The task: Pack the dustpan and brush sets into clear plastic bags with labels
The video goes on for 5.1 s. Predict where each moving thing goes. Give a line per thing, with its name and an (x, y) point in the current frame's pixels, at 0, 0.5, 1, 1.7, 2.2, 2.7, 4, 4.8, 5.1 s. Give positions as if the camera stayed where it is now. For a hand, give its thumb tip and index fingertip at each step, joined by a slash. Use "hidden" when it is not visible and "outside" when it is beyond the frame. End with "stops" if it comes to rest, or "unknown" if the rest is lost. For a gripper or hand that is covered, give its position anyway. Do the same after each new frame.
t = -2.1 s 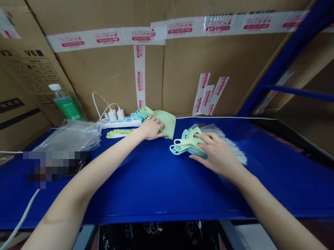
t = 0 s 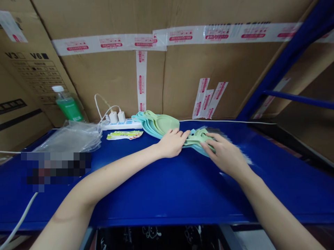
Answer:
left hand: (180, 144)/(188, 131) (162, 155)/(175, 143) (140, 173)/(152, 166) (136, 175)/(147, 170) (136, 174)/(147, 171) (135, 175)/(146, 171) (136, 172)/(139, 169) (138, 171)/(131, 174) (144, 176)/(134, 177)
right hand: (201, 142)/(202, 148) (198, 146)/(201, 145) (198, 147)/(200, 146) (196, 147)/(197, 145) (197, 145)/(198, 145) (194, 149)/(194, 140) (156, 158)/(161, 160) (158, 158)/(161, 163) (164, 155)/(156, 156)

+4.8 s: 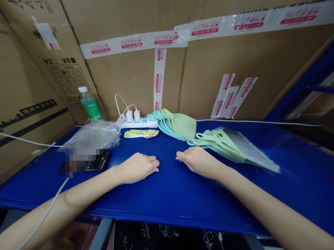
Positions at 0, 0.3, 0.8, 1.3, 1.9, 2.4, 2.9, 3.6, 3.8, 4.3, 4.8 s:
stack of green and blue brushes: (228, 149) (228, 149) (228, 149) (228, 149) (228, 149) (228, 149) (228, 149) (228, 149) (228, 149) (232, 148) (236, 146)
left hand: (157, 169)/(150, 172) (164, 174)/(153, 174) (163, 165)/(153, 165) (163, 170)/(151, 171) (153, 162)/(152, 165) (160, 163)/(151, 166) (158, 158)/(151, 161) (155, 154)/(160, 154) (160, 150)/(169, 148) (179, 133)/(180, 136) (180, 131)/(180, 134)
right hand: (177, 158)/(180, 163) (184, 154)/(175, 155) (181, 156)/(180, 160) (177, 156)/(186, 164) (189, 154)/(178, 155) (178, 158)/(187, 164) (182, 154)/(185, 159) (198, 147)/(181, 143) (203, 135)/(191, 131) (209, 138)/(202, 136) (202, 140)/(197, 137)

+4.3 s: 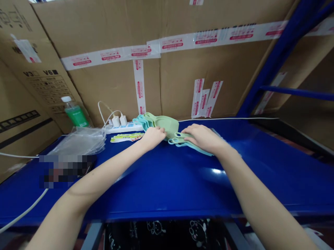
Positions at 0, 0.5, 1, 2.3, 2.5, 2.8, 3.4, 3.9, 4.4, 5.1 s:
green hand brush: (205, 139) (204, 138) (201, 138) (197, 141) stops
left hand: (159, 135)/(161, 137) (160, 133)/(161, 136) (159, 137)/(164, 134) (145, 170)/(136, 174) (142, 162)/(136, 166) (144, 163)/(136, 168) (142, 165)/(137, 169) (124, 164)/(127, 166) (117, 161)/(116, 160) (117, 160)/(121, 161)
right hand: (184, 137)/(179, 136) (179, 140)/(175, 137) (173, 146)/(175, 140) (166, 154)/(160, 157) (161, 156)/(159, 158) (157, 160)/(164, 165) (165, 154)/(160, 157) (161, 157)/(163, 162) (160, 160)/(165, 164) (169, 153)/(158, 154)

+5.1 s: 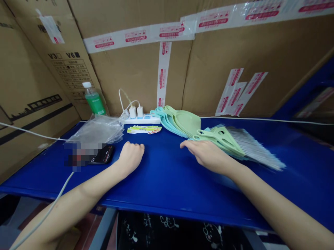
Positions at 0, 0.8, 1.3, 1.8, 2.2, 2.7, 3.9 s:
green dustpan: (187, 121) (187, 121) (187, 121) (190, 120) (188, 118) (177, 116) (166, 165)
green hand brush: (230, 140) (230, 140) (230, 140) (235, 140) (235, 139) (236, 133) (192, 152)
left hand: (135, 151)/(139, 152) (157, 156)/(150, 160) (159, 142)/(161, 141) (182, 127)/(183, 131) (182, 126)/(184, 130) (172, 132)/(176, 134) (146, 151)/(150, 151)
right hand: (194, 150)/(180, 149) (189, 148)/(186, 152) (194, 140)/(187, 140) (206, 136)/(201, 130) (209, 134)/(204, 133) (208, 129)/(203, 128) (170, 157)/(162, 151)

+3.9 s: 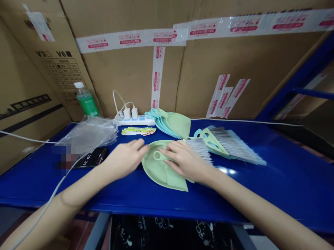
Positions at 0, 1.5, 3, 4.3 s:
green dustpan: (161, 167) (168, 180) (171, 179) (172, 180)
green hand brush: (185, 153) (166, 172) stops
left hand: (141, 153)/(144, 153) (144, 147)/(143, 154) (150, 155)/(151, 160) (151, 156)/(151, 160)
right hand: (164, 159)/(157, 152) (150, 155)/(142, 150) (164, 190)/(152, 156) (165, 191)/(153, 157)

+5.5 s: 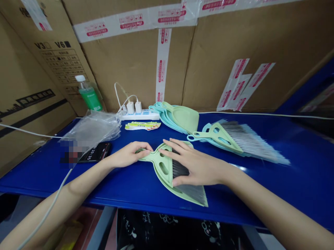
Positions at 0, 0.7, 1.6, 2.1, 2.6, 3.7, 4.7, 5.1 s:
green dustpan: (175, 176) (165, 173) stops
green hand brush: (171, 167) (162, 167) (162, 165) stops
colorful paper label: hidden hidden (146, 126) (162, 137) (172, 155) (177, 168) stops
left hand: (152, 153)/(153, 157) (143, 149)/(135, 157) (145, 150)/(136, 159) stops

